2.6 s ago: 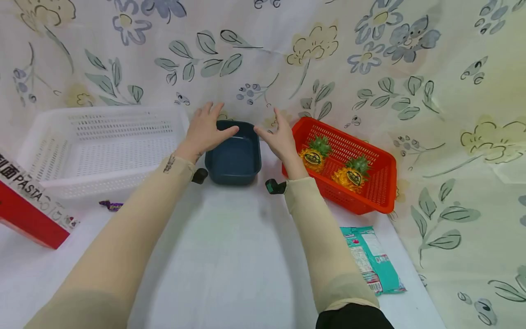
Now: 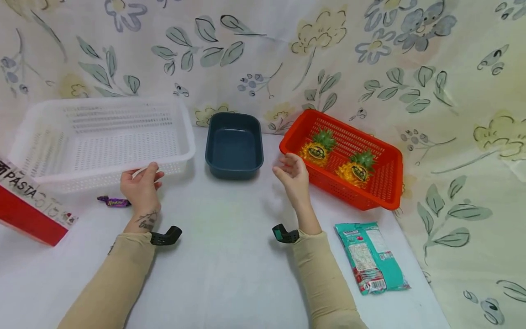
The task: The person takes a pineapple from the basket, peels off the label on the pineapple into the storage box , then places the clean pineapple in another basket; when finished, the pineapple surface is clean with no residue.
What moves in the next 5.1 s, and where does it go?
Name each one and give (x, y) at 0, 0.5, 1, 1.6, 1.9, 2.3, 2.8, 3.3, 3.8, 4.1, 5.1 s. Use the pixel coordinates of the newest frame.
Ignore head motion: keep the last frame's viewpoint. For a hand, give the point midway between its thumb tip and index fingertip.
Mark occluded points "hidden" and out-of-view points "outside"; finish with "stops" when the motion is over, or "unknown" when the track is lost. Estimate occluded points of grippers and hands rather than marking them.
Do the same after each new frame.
toy pineapple: (317, 149) (317, 149) (317, 149) (315, 150) (315, 152) (312, 153) (311, 151) (310, 153) (313, 150) (314, 150) (315, 124)
right hand: (279, 159) (303, 128) (313, 124) (314, 140) (311, 146) (311, 149) (309, 145) (311, 145) (314, 142) (317, 139) (306, 115)

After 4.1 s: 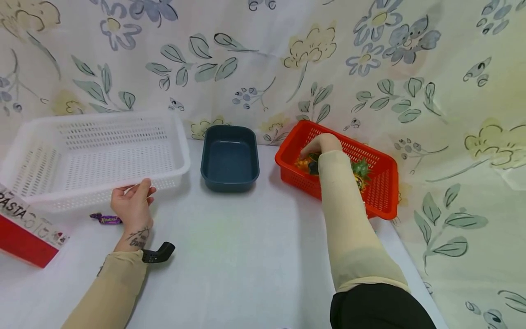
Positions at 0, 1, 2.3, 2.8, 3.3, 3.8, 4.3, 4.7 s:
toy pineapple: (308, 163) (307, 138) (220, 231) (222, 232) (222, 233) (222, 232) stops
left hand: (139, 180) (138, 179) (139, 180) (140, 179) (174, 191) (199, 216) stops
right hand: (312, 150) (300, 127) (224, 236) (225, 235) (225, 235) (221, 228) (246, 214) (242, 227)

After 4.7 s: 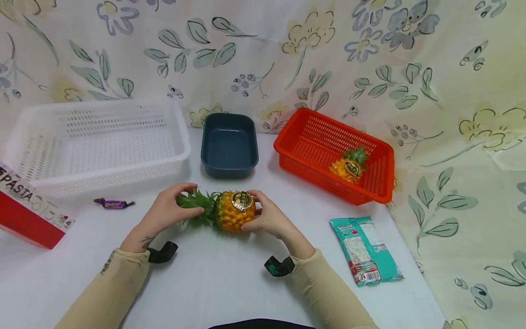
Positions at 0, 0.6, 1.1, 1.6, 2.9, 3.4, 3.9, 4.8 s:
toy pineapple: (224, 210) (226, 199) (227, 193) stops
round sticker label: (242, 200) (242, 188) (244, 181) (243, 181) (242, 181) (244, 185) (247, 163) hidden
left hand: (199, 198) (201, 189) (201, 184) stops
right hand: (241, 211) (244, 197) (247, 182) (245, 172) (246, 176) (252, 184) (252, 167) (238, 152)

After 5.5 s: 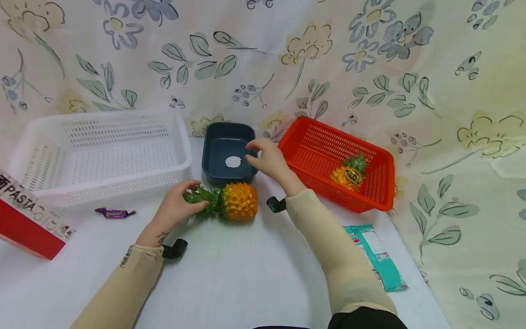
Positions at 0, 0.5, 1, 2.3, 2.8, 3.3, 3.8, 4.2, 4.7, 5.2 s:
toy pineapple: (228, 202) (228, 201) (228, 201) (228, 201) (228, 201) (228, 200) (226, 205) (220, 223) (206, 230) (205, 229)
left hand: (202, 193) (202, 193) (202, 193) (206, 191) (242, 189) (253, 199) (250, 209) (236, 231) (217, 243) (224, 218)
right hand: (245, 152) (267, 165) (288, 176) (316, 177) stops

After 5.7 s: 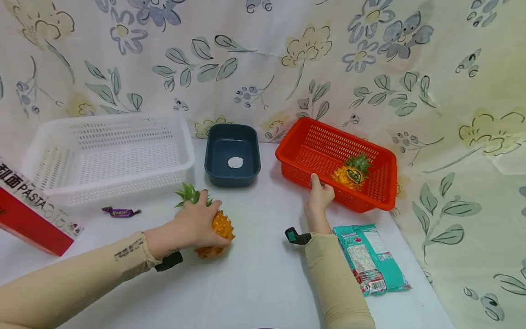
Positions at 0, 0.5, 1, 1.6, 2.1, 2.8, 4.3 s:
toy pineapple: (207, 228) (200, 229) (198, 228) (200, 215) (192, 153) (155, 137) (160, 152)
left hand: (225, 224) (216, 230) (213, 233) (215, 223) (203, 158) (166, 138) (187, 123)

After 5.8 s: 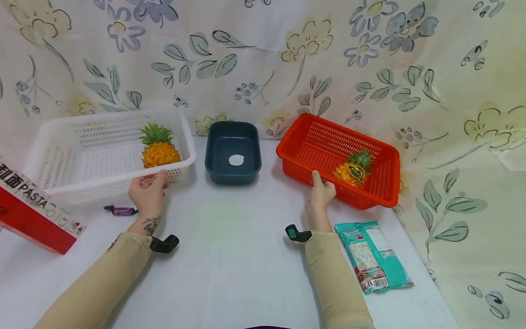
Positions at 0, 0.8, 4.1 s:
right hand: (317, 173) (307, 175) unknown

